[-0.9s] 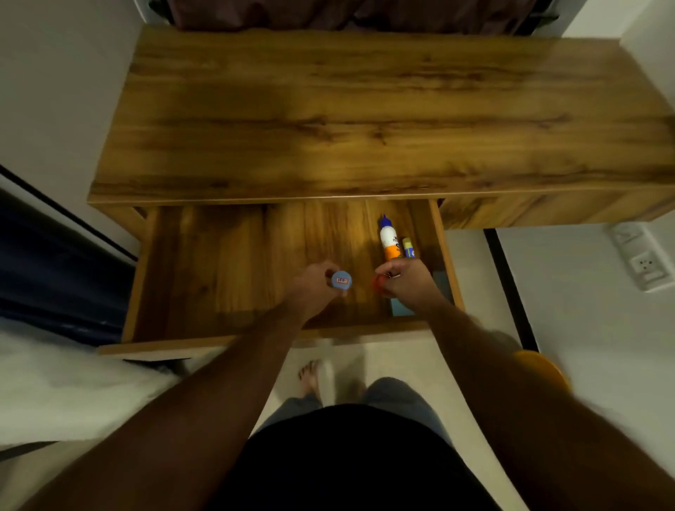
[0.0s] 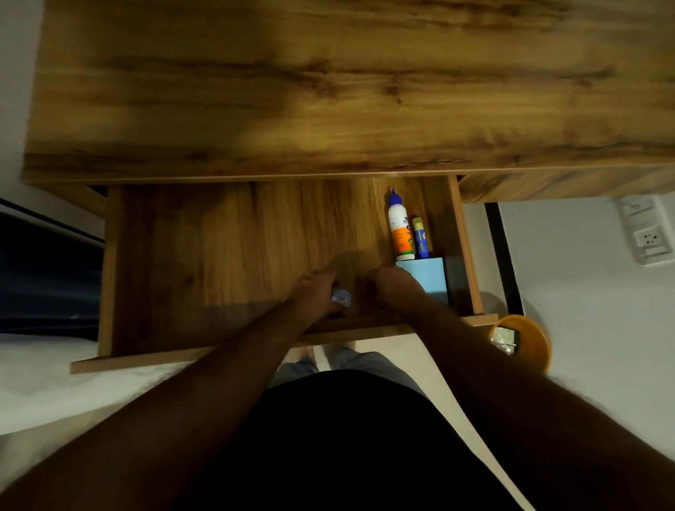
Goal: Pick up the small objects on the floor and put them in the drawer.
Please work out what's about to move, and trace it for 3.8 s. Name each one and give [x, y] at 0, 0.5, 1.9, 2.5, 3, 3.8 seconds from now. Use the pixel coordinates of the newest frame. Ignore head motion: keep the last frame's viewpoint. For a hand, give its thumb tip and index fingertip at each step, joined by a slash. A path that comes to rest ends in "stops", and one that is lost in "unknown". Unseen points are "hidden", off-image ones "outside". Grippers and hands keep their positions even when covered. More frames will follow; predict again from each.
wooden drawer: [283, 269] [283, 269] [301, 266] [299, 243] [297, 214] [298, 193]
left hand: [347, 302]/[337, 281] [346, 306]/[341, 286] [180, 316]/[200, 335] [188, 251]/[209, 277] [200, 171]/[215, 202] [234, 156]/[234, 175]
right hand: [367, 289]/[367, 282] [370, 290]/[371, 282] [441, 289]/[417, 311] [418, 245]/[406, 261] [405, 177]/[394, 204] [380, 164]/[376, 183]

